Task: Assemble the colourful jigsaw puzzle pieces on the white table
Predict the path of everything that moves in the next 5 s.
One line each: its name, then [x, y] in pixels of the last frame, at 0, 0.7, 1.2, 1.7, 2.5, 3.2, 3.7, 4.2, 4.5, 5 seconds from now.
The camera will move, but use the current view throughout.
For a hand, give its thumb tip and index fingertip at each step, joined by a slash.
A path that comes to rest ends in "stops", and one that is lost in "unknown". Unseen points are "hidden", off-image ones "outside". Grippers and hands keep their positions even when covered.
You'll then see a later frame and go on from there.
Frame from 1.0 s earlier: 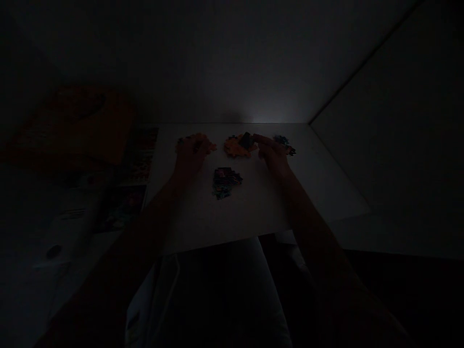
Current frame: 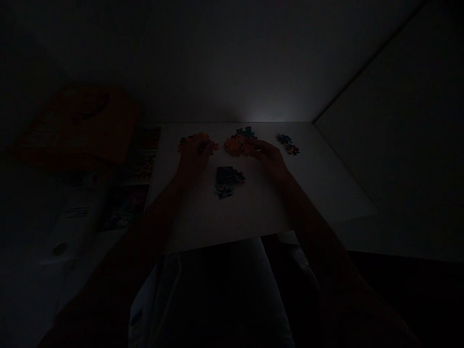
dark teal puzzle piece: [246, 134] [274, 137] [274, 137] [274, 137] [274, 137] hidden hidden hidden hidden hidden
pink and blue puzzle piece: hidden hidden [251, 143] [280, 136] [287, 137] [287, 137] [287, 137] [287, 137] hidden hidden
dark blue patterned puzzle piece: hidden hidden hidden [253, 142] [254, 142] [255, 136] [232, 157] [241, 155] [231, 173] hidden
left hand: [212, 143]/[211, 150] [212, 142]/[212, 150] [212, 141]/[212, 149] [213, 142]/[211, 150] [213, 142]/[212, 149] [214, 142]/[212, 149] [227, 153]/[226, 152] unknown
right hand: [248, 151]/[244, 142] [253, 147]/[251, 143] [249, 156]/[247, 143] [268, 142]/[273, 129] [244, 159]/[243, 145] [249, 150]/[254, 131] [236, 166]/[232, 155] [242, 156]/[240, 148] [236, 159]/[236, 154] [244, 149]/[246, 152]

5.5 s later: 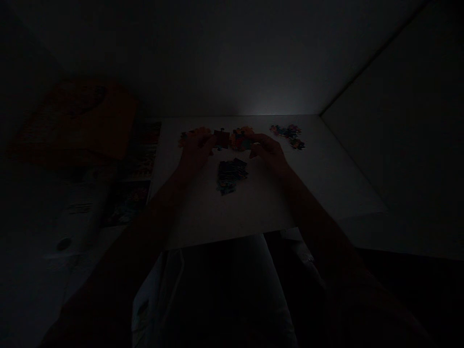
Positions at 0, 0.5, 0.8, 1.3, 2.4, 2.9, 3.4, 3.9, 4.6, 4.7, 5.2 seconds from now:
dark puzzle piece with white flower: hidden hidden hidden hidden hidden hidden [240, 143] [239, 161] [231, 174] [229, 176] [229, 176]
red-orange puzzle piece: [221, 139] [228, 144] [238, 146] [280, 133] hidden hidden hidden hidden hidden hidden hidden
orange and green puzzle piece: [241, 141] [233, 166] hidden hidden hidden hidden hidden hidden hidden hidden hidden
turquoise puzzle piece: hidden hidden hidden hidden [239, 140] [230, 143] [219, 133] [219, 133] [220, 134] [221, 135] [234, 145]
left hand: [217, 134]/[214, 143] [222, 141]/[220, 143] [226, 139]/[223, 143] [213, 125]/[214, 137] [228, 143]/[225, 140] [222, 141]/[218, 141] [213, 130]/[207, 134] [213, 132]/[207, 134] [213, 132]/[207, 134] [213, 132]/[208, 135] [228, 147]/[219, 144]
right hand: [248, 147]/[242, 138] [245, 146]/[242, 145] [245, 146]/[246, 150] [245, 145]/[244, 142] [245, 146]/[242, 138] [240, 148]/[245, 151] [246, 146]/[242, 142] [241, 153]/[234, 144] [233, 167]/[231, 165] [234, 166]/[233, 166] [238, 151]/[240, 153]

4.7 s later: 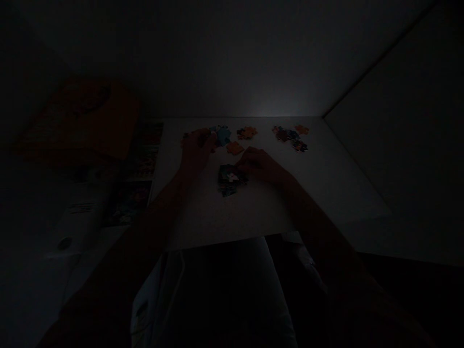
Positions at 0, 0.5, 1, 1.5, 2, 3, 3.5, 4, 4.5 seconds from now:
turquoise puzzle piece: [223, 135] [236, 146] [243, 144] [280, 140] [291, 135] hidden hidden hidden hidden
teal and coral puzzle piece: hidden hidden [227, 142] [227, 142] [237, 149] [235, 171] hidden hidden hidden
light blue patterned puzzle piece: hidden hidden hidden hidden [227, 140] [257, 147] [251, 155] [247, 175] [247, 175]
cluster of dark puzzle pieces: [231, 180] [231, 180] [231, 180] [231, 180] [231, 180] [235, 180] [224, 183] [219, 191] [224, 189]
left hand: [215, 133]/[210, 135] [230, 147]/[221, 145] [221, 138]/[216, 140] [221, 139]/[216, 140] [225, 139]/[218, 142] [243, 177]/[249, 166] [224, 191]/[226, 172] [216, 202]/[213, 173] [228, 186]/[214, 168]
right hand: [236, 167]/[234, 167] [241, 152]/[242, 154] [247, 144]/[250, 153] [280, 124]/[270, 135] [242, 150]/[246, 157] [261, 134]/[263, 147] [252, 146]/[255, 154] [246, 149]/[250, 151] [241, 148]/[243, 146]

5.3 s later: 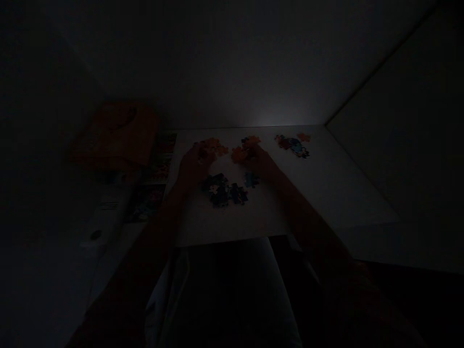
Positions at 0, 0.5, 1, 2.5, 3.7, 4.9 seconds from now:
orange and navy puzzle piece: [239, 155] [230, 161] [230, 155] [248, 137] [244, 146] [232, 182]
dark green edge puzzle piece: hidden [221, 160] [215, 146] [217, 143] [212, 138] hidden
left hand: [214, 153]/[209, 147] [229, 161]/[226, 153] [213, 148]/[209, 149] [211, 148]/[205, 147] [209, 146]/[205, 132] [217, 155]/[215, 156]
right hand: [237, 162]/[240, 150] [235, 161]/[233, 158] [236, 154]/[239, 158] [254, 139]/[257, 144] [248, 150]/[249, 144] unknown

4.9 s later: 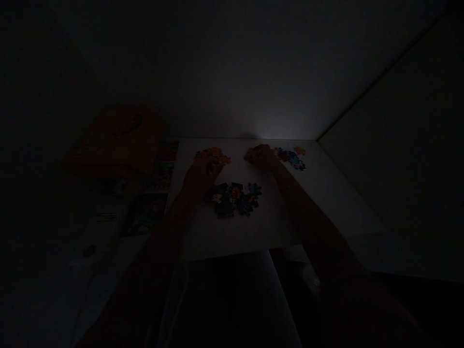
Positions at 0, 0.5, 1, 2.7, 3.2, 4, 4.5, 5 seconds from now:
navy puzzle piece with orange tab: hidden hidden [234, 163] [226, 156] [241, 162] [291, 140] [288, 156] hidden
orange puzzle piece: hidden [253, 158] [245, 152] [288, 152] hidden hidden hidden hidden
orange-backed dark edge puzzle piece: hidden hidden hidden hidden [225, 166] [220, 157] [234, 168] [236, 190]
left hand: [222, 166]/[218, 166] [226, 169]/[221, 166] [230, 168]/[224, 167] [220, 158]/[215, 162] [224, 164]/[220, 166] [221, 161]/[213, 161] [224, 168]/[225, 164] [208, 168]/[199, 160]

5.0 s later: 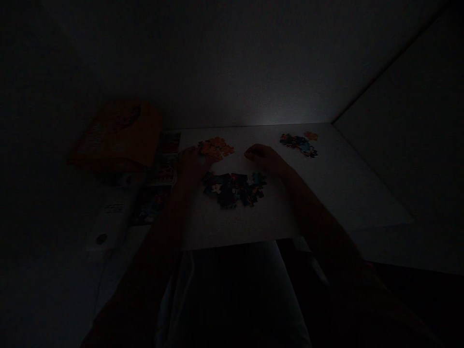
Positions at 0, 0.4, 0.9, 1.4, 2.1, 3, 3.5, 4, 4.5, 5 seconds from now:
rust red puzzle piece: hidden hidden [220, 161] [224, 165] [232, 155] [234, 151] [236, 150] [296, 139] [295, 140] hidden
dark blue puzzle piece: hidden hidden [208, 150] [211, 155] [215, 151] [214, 152] [215, 152] [218, 152] [227, 159] [237, 164]
left hand: [211, 158]/[202, 150] [218, 164]/[211, 144] [201, 147]/[200, 152] [203, 149]/[199, 144] [212, 153]/[204, 144] [207, 153]/[201, 143] [208, 152]/[202, 142] [212, 152]/[206, 143] [222, 156]/[216, 148] [211, 145]/[202, 136]
right hand: [244, 155]/[245, 156] [239, 158]/[241, 158] [240, 158]/[241, 158] [235, 163]/[232, 156] [233, 161]/[234, 155] [239, 153]/[241, 145] [242, 150]/[245, 146] [293, 130]/[300, 134] [233, 157]/[236, 157] [238, 159]/[242, 164]

